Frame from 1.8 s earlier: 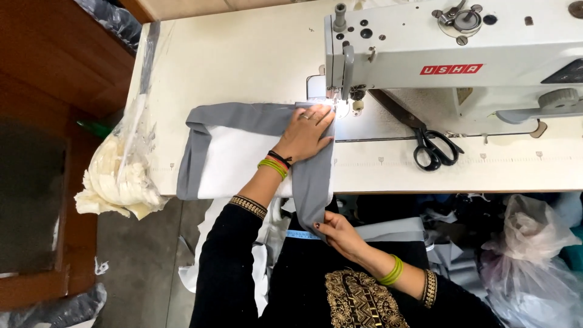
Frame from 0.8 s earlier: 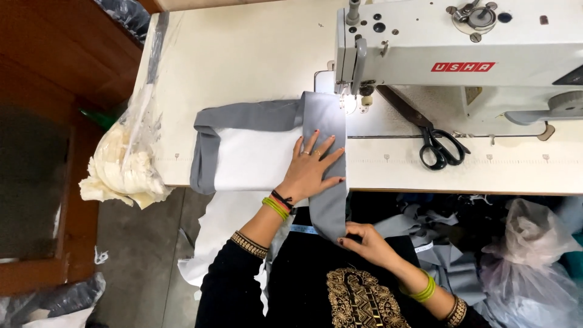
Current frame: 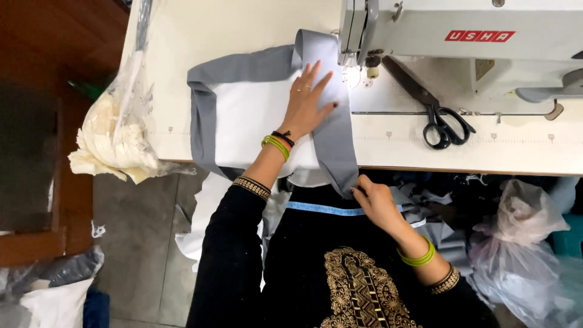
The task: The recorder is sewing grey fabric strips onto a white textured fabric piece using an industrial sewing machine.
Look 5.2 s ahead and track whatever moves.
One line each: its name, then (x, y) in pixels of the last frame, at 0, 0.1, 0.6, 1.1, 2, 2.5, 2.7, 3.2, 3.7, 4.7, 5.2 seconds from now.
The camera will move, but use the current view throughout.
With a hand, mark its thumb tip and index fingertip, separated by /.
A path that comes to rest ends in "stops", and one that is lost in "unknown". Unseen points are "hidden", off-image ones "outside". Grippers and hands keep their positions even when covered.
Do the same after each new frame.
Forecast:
white textured fabric piece with grey border: (260, 123) (258, 121) (261, 117) (265, 118) (262, 106) (266, 94) (268, 94) (263, 89) (270, 96) stops
long grey fabric strip: (335, 141) (336, 146) (334, 151) (341, 155) (337, 146) (346, 148) (343, 149) (335, 150) (340, 163) (349, 181) (429, 235)
left hand: (337, 108)/(334, 77) (326, 100)/(318, 70) (285, 118)/(268, 90) (345, 148)/(349, 134) (340, 133)/(350, 113) (342, 104)/(352, 85) (302, 94)/(284, 64) (252, 82)/(235, 55) (337, 198)/(351, 189) (317, 158)/(319, 157) (315, 148)/(319, 146)
right hand: (353, 192)/(361, 190) (352, 191)/(357, 190) (345, 200)/(345, 203) (351, 207)/(356, 209) (354, 201)/(366, 176) (350, 207)/(347, 208) (347, 197)/(339, 204) (350, 222)/(356, 224) (353, 211)/(358, 204) (477, 235)/(478, 223) unknown

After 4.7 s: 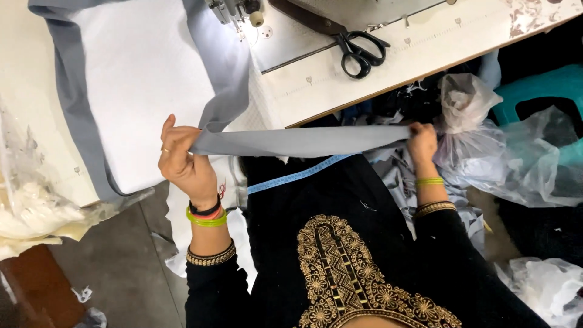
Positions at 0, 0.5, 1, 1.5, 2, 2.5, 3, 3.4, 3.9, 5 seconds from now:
white textured fabric piece with grey border: (146, 91) (146, 91) (146, 91) (125, 95) (130, 94) (134, 85) (134, 86) (134, 87) (129, 88) (128, 73)
long grey fabric strip: (273, 142) (348, 158) (300, 170) (251, 140) (244, 130) (238, 125) (238, 124) (240, 123) (244, 129) (254, 117)
left hand: (206, 134)/(207, 133) (200, 126)/(200, 122) (235, 162)/(237, 156) (249, 178)/(244, 178) (235, 162)/(224, 142) (223, 147)/(222, 151) (208, 100)/(189, 77) (208, 82)/(194, 67) (253, 127)/(248, 111) (239, 92)/(236, 64)

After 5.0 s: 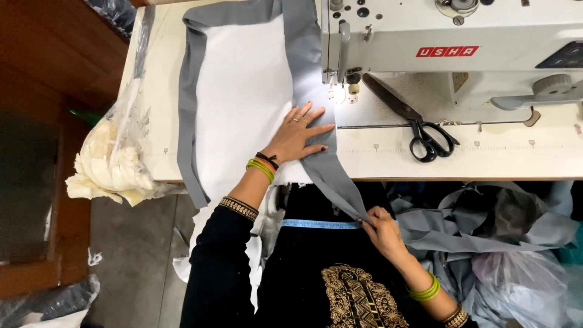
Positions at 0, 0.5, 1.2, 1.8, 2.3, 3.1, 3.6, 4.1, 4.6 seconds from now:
white textured fabric piece with grey border: (246, 105) (244, 96) (245, 95) (245, 98) (244, 98) (244, 100) (247, 95) (251, 89) (248, 86)
long grey fabric strip: (328, 173) (322, 174) (331, 185) (329, 189) (324, 189) (321, 188) (327, 178) (330, 166) (337, 159)
left hand: (326, 150)/(332, 128) (323, 138)/(332, 119) (321, 169)/(330, 157) (322, 181)/(335, 165) (313, 185)/(304, 184) (320, 195)/(330, 174) (322, 163)/(331, 143) (319, 129)/(329, 113) (315, 109)/(326, 99)
right hand: (361, 223)/(365, 219) (330, 237)/(323, 241) (339, 251)/(336, 243) (338, 256)/(328, 249) (338, 253)/(328, 249) (337, 254)/(331, 250) (347, 237)/(346, 233) (361, 225)/(359, 220) (353, 216)/(351, 212)

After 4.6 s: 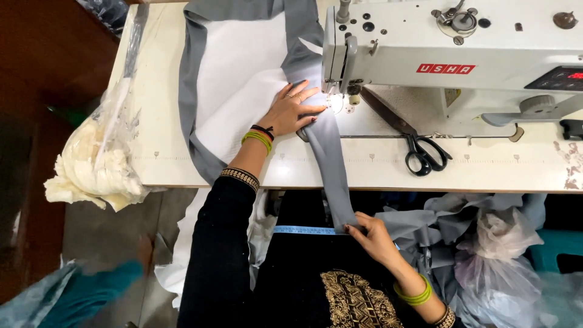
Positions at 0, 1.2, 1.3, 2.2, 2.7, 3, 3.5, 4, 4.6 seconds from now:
white textured fabric piece with grey border: (246, 96) (241, 151) (231, 154) (225, 152) (219, 151) (219, 150) (221, 164) (224, 167) (219, 158)
long grey fabric strip: (333, 171) (346, 167) (342, 165) (368, 160) (295, 169) (294, 170) (315, 185) (317, 189) (311, 183)
left hand: (313, 121)/(323, 112) (221, 136)/(203, 114) (197, 134)/(181, 113) (309, 115)/(322, 101) (293, 92)/(297, 100) (315, 111)/(321, 106) (328, 133)/(330, 112) (322, 161)/(327, 145) (312, 143)/(321, 128)
right hand: (348, 228)/(346, 224) (387, 219)/(388, 217) (385, 222)/(385, 220) (412, 214)/(414, 214) (294, 243)/(302, 239) (291, 243)/(302, 239) (316, 259)/(316, 254) (320, 269)/(319, 266) (319, 246)/(320, 245)

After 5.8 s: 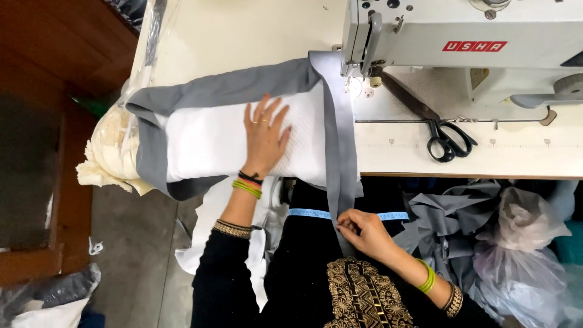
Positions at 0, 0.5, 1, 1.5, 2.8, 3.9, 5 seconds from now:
white textured fabric piece with grey border: (244, 138) (237, 138) (234, 140) (237, 137) (240, 119) (225, 113) (222, 118)
long grey fabric strip: (341, 159) (331, 165) (328, 166) (329, 158) (331, 145) (319, 172) (327, 176)
large black tailor's scissors: (433, 119) (433, 119) (433, 119) (433, 119) (433, 119) (423, 136) (415, 206)
left hand: (289, 129)/(287, 109) (340, 153)/(338, 131) (333, 185)/(345, 163) (336, 168)/(345, 144) (252, 105)/(235, 83) (282, 186)/(286, 178) (316, 208)/(324, 192)
right hand: (339, 229)/(339, 223) (341, 223)/(339, 213) (339, 221)/(334, 213) (346, 215)/(350, 215) (349, 221)/(344, 215) (427, 173)/(425, 155) (447, 222)/(445, 231)

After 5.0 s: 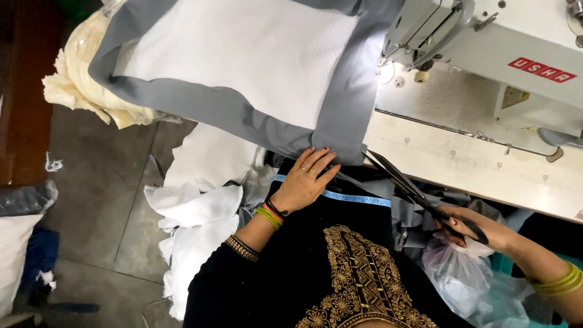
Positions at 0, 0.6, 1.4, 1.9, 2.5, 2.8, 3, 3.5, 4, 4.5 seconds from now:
white textured fabric piece with grey border: (246, 55) (237, 60) (238, 59) (238, 58) (242, 58) (275, 51) (278, 48) (286, 50) stops
long grey fabric strip: (343, 150) (334, 148) (334, 147) (332, 145) (330, 143) (336, 150) (351, 173) (362, 186) (337, 191) (337, 191)
large black tailor's scissors: (422, 200) (406, 174) (394, 164) (379, 156) (372, 153) (384, 155) (426, 161) (475, 150) stops
left hand: (323, 180)/(336, 166) (320, 177)/(335, 159) (318, 178)/(336, 162) (320, 181)/(334, 163) (321, 179)/(332, 162) (324, 158)/(326, 145) (326, 150)/(327, 137) (335, 204)/(341, 192) (339, 146)/(350, 139) (338, 148)/(351, 145)
right hand: (452, 223)/(441, 230) (433, 194)/(428, 195) (418, 180)/(429, 184) (404, 172)/(414, 176) (393, 168)/(402, 171) (395, 179)/(407, 169) (423, 184)/(436, 174) (451, 173)/(447, 160) (354, 171)/(354, 156) (355, 171)/(353, 158)

